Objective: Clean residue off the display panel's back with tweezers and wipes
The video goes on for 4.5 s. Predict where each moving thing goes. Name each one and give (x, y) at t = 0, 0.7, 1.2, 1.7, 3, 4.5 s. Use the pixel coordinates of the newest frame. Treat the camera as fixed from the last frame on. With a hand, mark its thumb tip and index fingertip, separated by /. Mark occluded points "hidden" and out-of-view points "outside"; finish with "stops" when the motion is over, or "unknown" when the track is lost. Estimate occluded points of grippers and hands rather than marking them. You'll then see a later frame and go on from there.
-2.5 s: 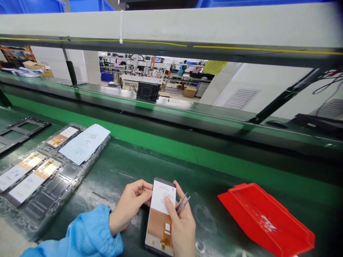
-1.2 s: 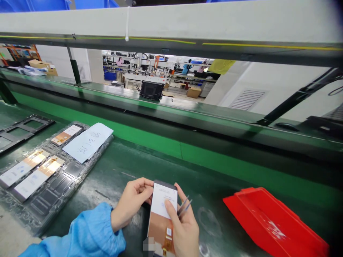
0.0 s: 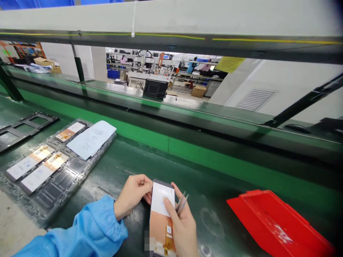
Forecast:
white and copper display panel: (162, 220) (162, 220) (162, 220) (163, 219) (159, 219) (162, 200)
metal tweezers: (181, 204) (181, 204) (181, 204) (182, 205) (184, 203) (190, 198)
left hand: (155, 183)/(153, 189) (157, 182)/(153, 189) (157, 184)/(153, 188) (158, 186)/(155, 188) (155, 182)/(151, 187) (163, 192)/(162, 184)
right hand: (166, 194)/(173, 182) (166, 195)/(173, 183) (166, 195)/(173, 182) (167, 196)/(175, 182) (173, 197)/(169, 189) (181, 192)/(174, 192)

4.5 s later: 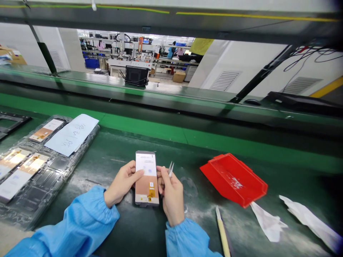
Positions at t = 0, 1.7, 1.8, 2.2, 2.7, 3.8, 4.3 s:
white and copper display panel: (146, 178) (128, 240) (128, 240) (130, 250) (129, 250) (129, 246) (130, 246)
metal tweezers: (170, 171) hidden outside outside outside outside outside
left hand: (146, 171)/(146, 165) outside/(146, 244) outside/(155, 240) outside outside outside outside/(158, 254)

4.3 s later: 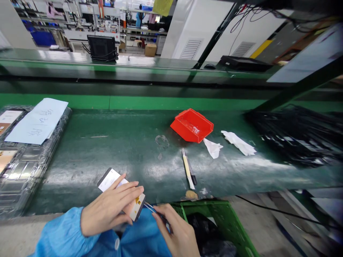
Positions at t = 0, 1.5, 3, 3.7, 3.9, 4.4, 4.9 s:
metal tweezers: (155, 212) (155, 211) (154, 211) (154, 211) (154, 211) (152, 210) (149, 216)
left hand: (134, 223)/(143, 189) (134, 222)/(146, 194) (127, 216)/(145, 190) (128, 216)/(144, 191) (127, 216)/(143, 191) (128, 216)/(143, 191) (129, 225)/(144, 193)
right hand: (156, 214)/(152, 211) (155, 214)/(152, 212) (153, 212)/(152, 218) (154, 214)/(150, 215) (154, 214)/(151, 217) (152, 209)/(155, 221) (148, 211)/(152, 224)

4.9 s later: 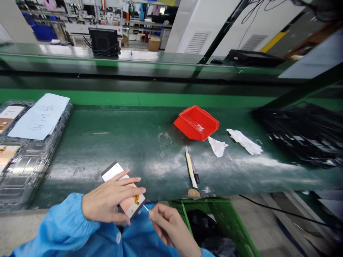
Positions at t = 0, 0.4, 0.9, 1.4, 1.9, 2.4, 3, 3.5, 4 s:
left hand: (131, 221)/(146, 190) (131, 224)/(145, 189) (131, 222)/(145, 189) (131, 223)/(144, 190) (131, 224)/(144, 190) (131, 222)/(147, 195) (128, 220)/(145, 209) (130, 220)/(146, 193) (129, 219)/(146, 207)
right hand: (149, 208)/(153, 221) (148, 209)/(151, 220) (148, 208)/(149, 220) (150, 213)/(153, 222) (150, 216)/(149, 216) (149, 216)/(151, 223) (148, 210)/(152, 218) (149, 210)/(152, 224) (146, 214)/(153, 222)

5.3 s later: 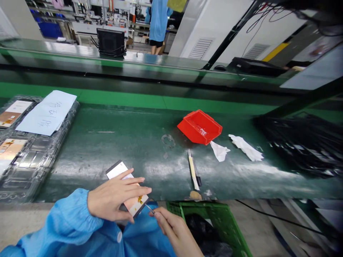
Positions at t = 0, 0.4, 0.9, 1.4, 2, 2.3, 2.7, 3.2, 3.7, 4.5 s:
white and copper display panel: (127, 188) (127, 188) (127, 188) (127, 188) (127, 173) (131, 173) stops
metal tweezers: (153, 212) (153, 213) (153, 213) (158, 207) (166, 202) (167, 196) (171, 197) (180, 196) (233, 174) (230, 168)
left hand: (135, 221)/(151, 189) (136, 222)/(151, 189) (135, 221)/(150, 188) (136, 220)/(150, 189) (139, 201)/(149, 169) (164, 198)/(164, 187) (167, 186)/(162, 189) (170, 179)/(160, 186) (196, 127)/(187, 133) unknown
right hand: (155, 212)/(153, 221) (154, 211)/(154, 223) (153, 211)/(154, 221) (159, 206)/(156, 214) (163, 203)/(162, 207) (167, 199)/(165, 200) (171, 201)/(170, 198) (181, 201)/(177, 191) (231, 171)/(227, 169) (229, 167)/(223, 167)

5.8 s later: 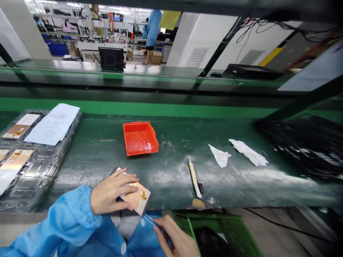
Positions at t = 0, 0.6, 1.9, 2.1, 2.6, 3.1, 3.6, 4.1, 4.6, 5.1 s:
metal tweezers: (155, 223) (160, 214) (158, 218) (157, 217) (158, 219) (159, 219) (157, 218) stops
left hand: (132, 209)/(140, 189) (131, 209)/(140, 190) (128, 210)/(142, 195) (132, 218)/(147, 200) (136, 222)/(150, 202) stops
right hand: (157, 230)/(152, 225) (161, 219)/(156, 216) (158, 219)/(159, 229) (157, 216)/(161, 230) (157, 218)/(160, 228) (160, 222)/(157, 224) (157, 218)/(160, 230) (155, 216)/(160, 229) (158, 221)/(158, 226) (155, 218)/(159, 231)

